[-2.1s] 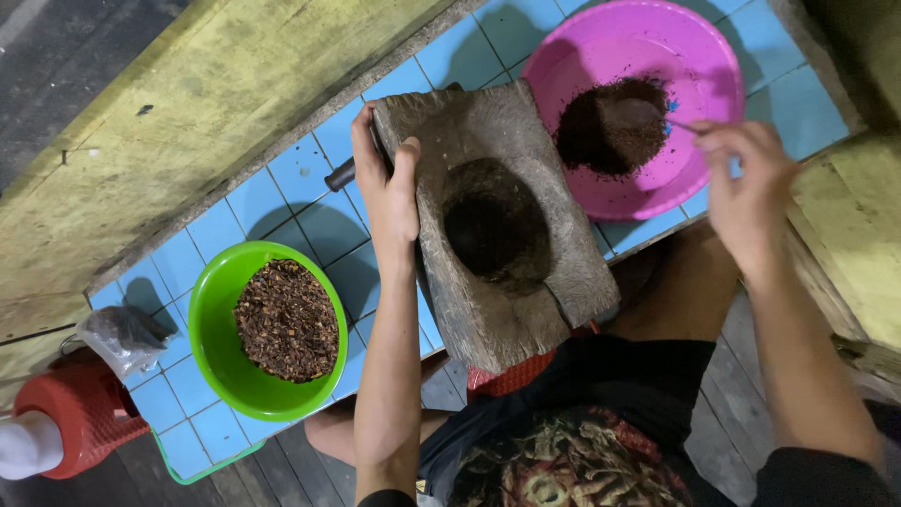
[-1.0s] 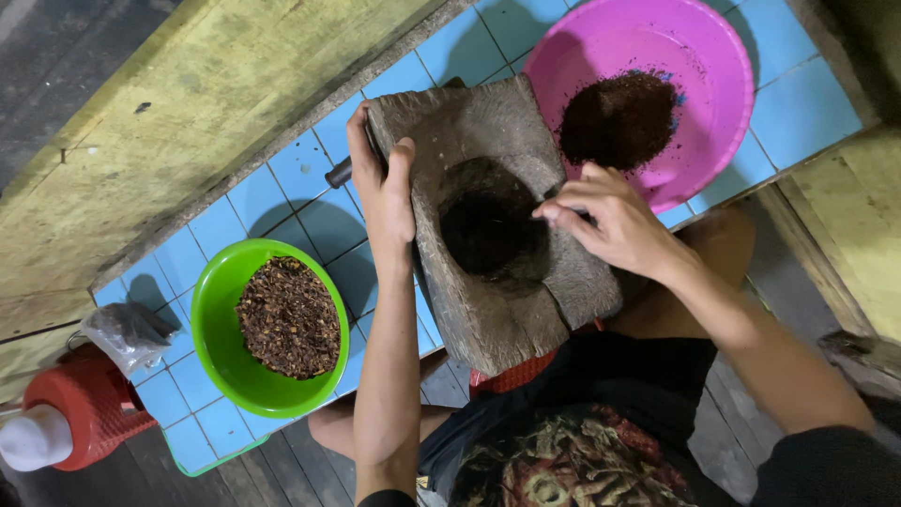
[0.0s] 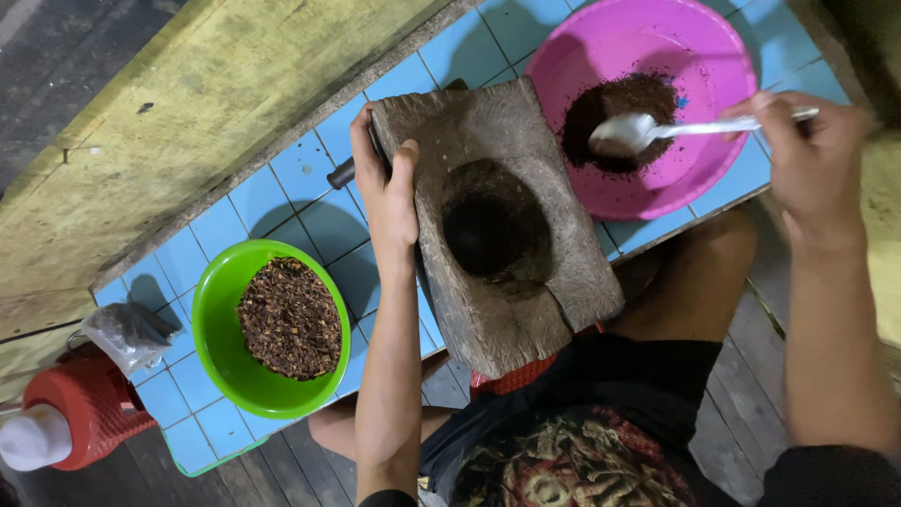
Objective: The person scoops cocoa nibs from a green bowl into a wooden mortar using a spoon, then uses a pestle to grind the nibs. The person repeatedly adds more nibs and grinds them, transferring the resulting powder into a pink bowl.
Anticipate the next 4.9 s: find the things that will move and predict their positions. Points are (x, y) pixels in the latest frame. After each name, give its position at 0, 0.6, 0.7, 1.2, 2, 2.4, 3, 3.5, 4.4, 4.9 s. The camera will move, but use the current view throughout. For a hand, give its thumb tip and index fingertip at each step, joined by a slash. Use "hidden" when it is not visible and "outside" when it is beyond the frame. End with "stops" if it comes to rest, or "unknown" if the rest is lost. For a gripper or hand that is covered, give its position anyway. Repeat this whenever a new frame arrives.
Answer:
metal spoon: (683, 130) (561, 258) (551, 248) (550, 235) (495, 216) (474, 219) (426, 247) (451, 236) (419, 228) (452, 239)
wooden block mortar: (496, 225) (495, 226) (493, 226) (491, 226) (478, 230) (459, 237) (436, 252) (410, 262) (411, 257) (415, 255)
left hand: (407, 145)/(387, 109) (410, 145)/(383, 107) (406, 147)/(380, 110) (405, 147)/(377, 107) (389, 154)/(364, 113) (360, 175)/(341, 138) (338, 200)/(322, 169) (295, 220)/(301, 175) (338, 216)/(301, 176) (342, 215)/(304, 176)
right hand: (755, 95)/(734, 101) (601, 244)/(591, 254) (581, 233)/(573, 247) (581, 217)/(583, 231) (541, 203)/(522, 208) (524, 206)/(503, 213) (459, 242)/(454, 241) (451, 225)/(465, 218) (429, 228)/(432, 212) (459, 238)/(483, 244)

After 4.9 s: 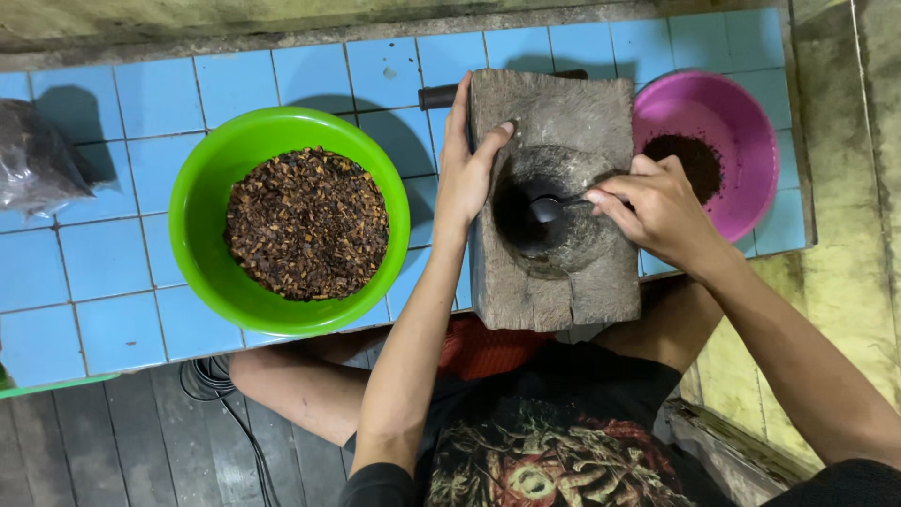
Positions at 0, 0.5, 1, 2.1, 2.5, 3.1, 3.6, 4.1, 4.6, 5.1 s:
metal spoon: (573, 201) (580, 219) (592, 217) (589, 195) (571, 190) (576, 215) (584, 195) (575, 225) (585, 219) (626, 167)
wooden block mortar: (552, 200) (554, 201) (555, 203) (553, 203) (553, 204) (553, 203) (551, 203) (548, 203) (550, 202) (572, 205)
left hand: (505, 129)/(468, 73) (505, 129)/(470, 73) (506, 128)/(471, 75) (504, 127)/(468, 77) (505, 129)/(469, 76) (504, 129)/(470, 76) (503, 127)/(466, 74) (499, 127)/(464, 75) (502, 127)/(464, 75) (500, 170)/(477, 132)
right hand: (590, 202)/(598, 218) (605, 202)/(597, 223) (639, 191)/(615, 203) (603, 195)/(606, 191) (582, 203)/(585, 187) (591, 211)/(589, 215) (595, 206)/(601, 199) (586, 235)/(591, 226) (597, 215)/(603, 215) (701, 159)/(664, 163)

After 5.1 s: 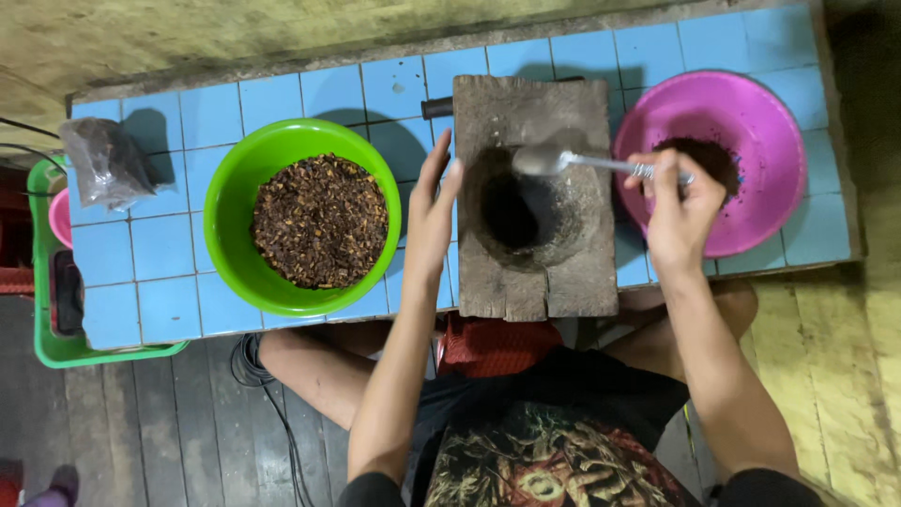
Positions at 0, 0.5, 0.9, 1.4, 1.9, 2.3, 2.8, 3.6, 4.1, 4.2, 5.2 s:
metal spoon: (594, 162) (532, 65) (571, 88) (629, 151) (618, 213) (616, 178) (611, 189) (543, 201) (491, 211) (488, 212) (257, 219)
wooden block mortar: (535, 197) (529, 201) (519, 196) (526, 194) (526, 190) (522, 182) (523, 183) (527, 191) stops
left hand: (459, 162)/(447, 131) (468, 281)/(452, 249) (416, 243)/(420, 217) (412, 175)/(424, 169) (433, 100)/(429, 115) (409, 111)/(410, 135) (414, 112)/(414, 128) (541, 220)/(547, 212) (453, 206)/(457, 200) (465, 211)/(462, 204) (222, 237)/(227, 236)
right hand: (665, 151)/(632, 157) (597, 41)/(571, 58) (643, 76)/(614, 84) (703, 168)/(668, 163) (683, 252)/(649, 239) (690, 204)/(653, 203) (677, 210)/(645, 206) (540, 203)/(545, 213) (512, 205)/(516, 203) (509, 206)/(514, 202) (510, 208)/(508, 205)

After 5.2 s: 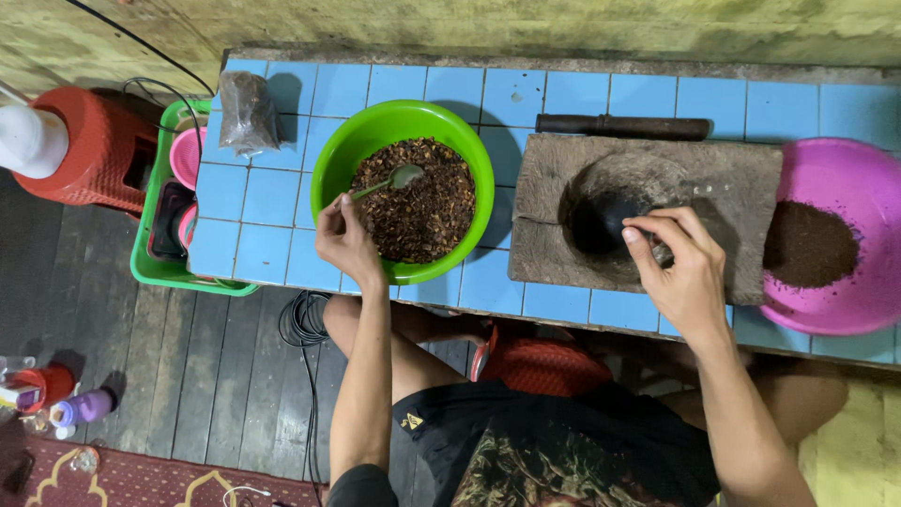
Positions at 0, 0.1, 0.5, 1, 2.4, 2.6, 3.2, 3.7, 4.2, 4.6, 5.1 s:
metal spoon: (377, 187) (381, 190) (381, 194) (382, 198) (419, 216) (422, 219) (427, 214) (425, 232) (411, 211) (409, 217) (420, 203)
green bowl of cocoa nibs: (403, 192) (403, 192) (403, 192) (398, 197) (419, 211) stops
left hand: (345, 196)/(348, 197) (350, 198)/(352, 198) (348, 204)/(350, 204) (353, 205)/(353, 205) (392, 212)/(394, 220) (395, 214)/(399, 224) (413, 209)/(423, 213) (403, 220)/(402, 221) (380, 205)/(386, 207) (378, 210)/(389, 216) (374, 192)/(381, 190)
right hand: (630, 226)/(627, 224) (628, 226)/(627, 224) (496, 327)/(510, 346) (449, 257)/(445, 262) (778, 205)/(765, 186) (744, 208)/(727, 193) (752, 203)/(725, 199) stops

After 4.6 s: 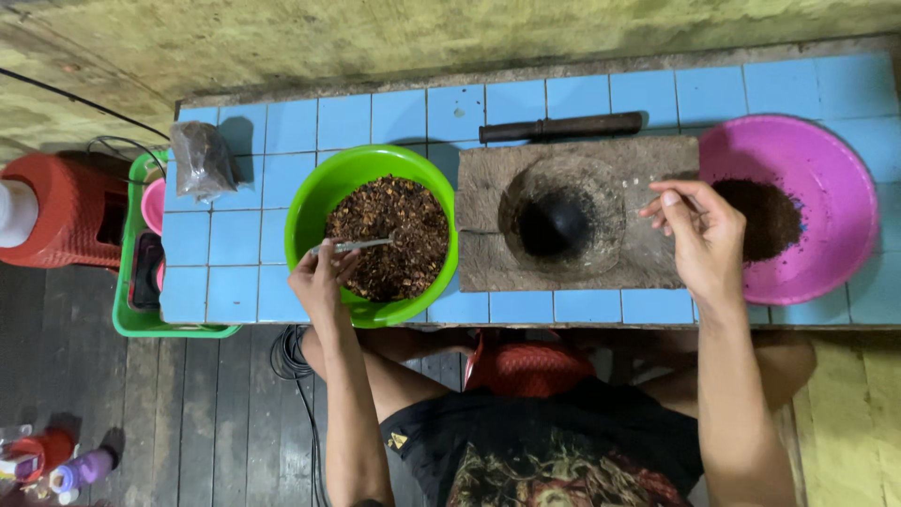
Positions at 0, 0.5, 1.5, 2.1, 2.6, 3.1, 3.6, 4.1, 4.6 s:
metal spoon: (360, 245) (362, 232) (536, 207) (527, 209) (391, 195) (377, 213) (386, 244) (374, 235) (365, 238)
left hand: (327, 242)/(341, 246) (312, 229)/(322, 225) (513, 202)/(519, 195) (499, 209)/(505, 200) (332, 219)/(342, 209) (352, 221)/(357, 215) (360, 237)/(369, 242) (337, 235)/(346, 232) (326, 240)/(334, 237)

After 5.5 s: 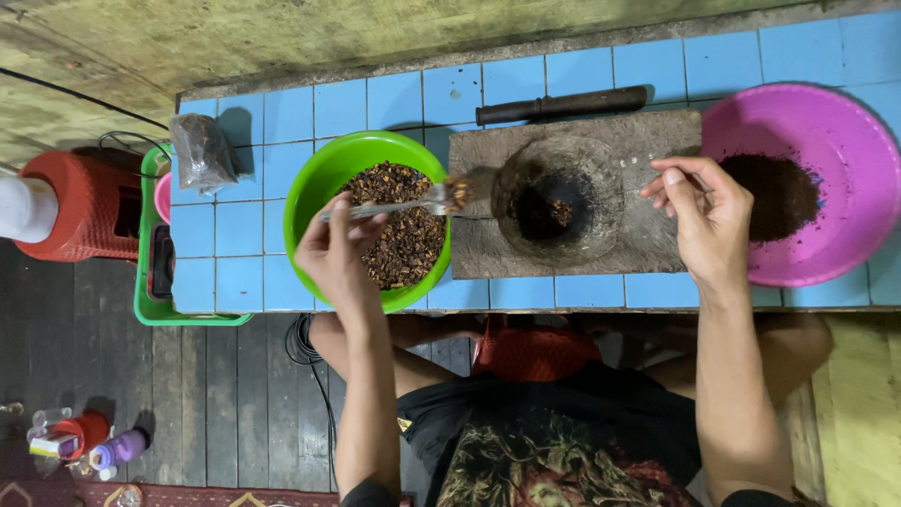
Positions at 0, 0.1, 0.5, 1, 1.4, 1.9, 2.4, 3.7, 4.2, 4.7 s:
metal spoon: (398, 207) (432, 199) (508, 182) (436, 186) (352, 212) (370, 228) (360, 227) (501, 192) (486, 196) (356, 209)
left hand: (344, 205)/(350, 195) (376, 194)/(383, 183) (484, 197)/(492, 182) (380, 209)/(387, 195) (315, 225)/(321, 217) (344, 229)/(352, 227) (322, 233)/(333, 228) (466, 191)/(474, 183) (440, 199)/(446, 190) (317, 227)/(324, 220)

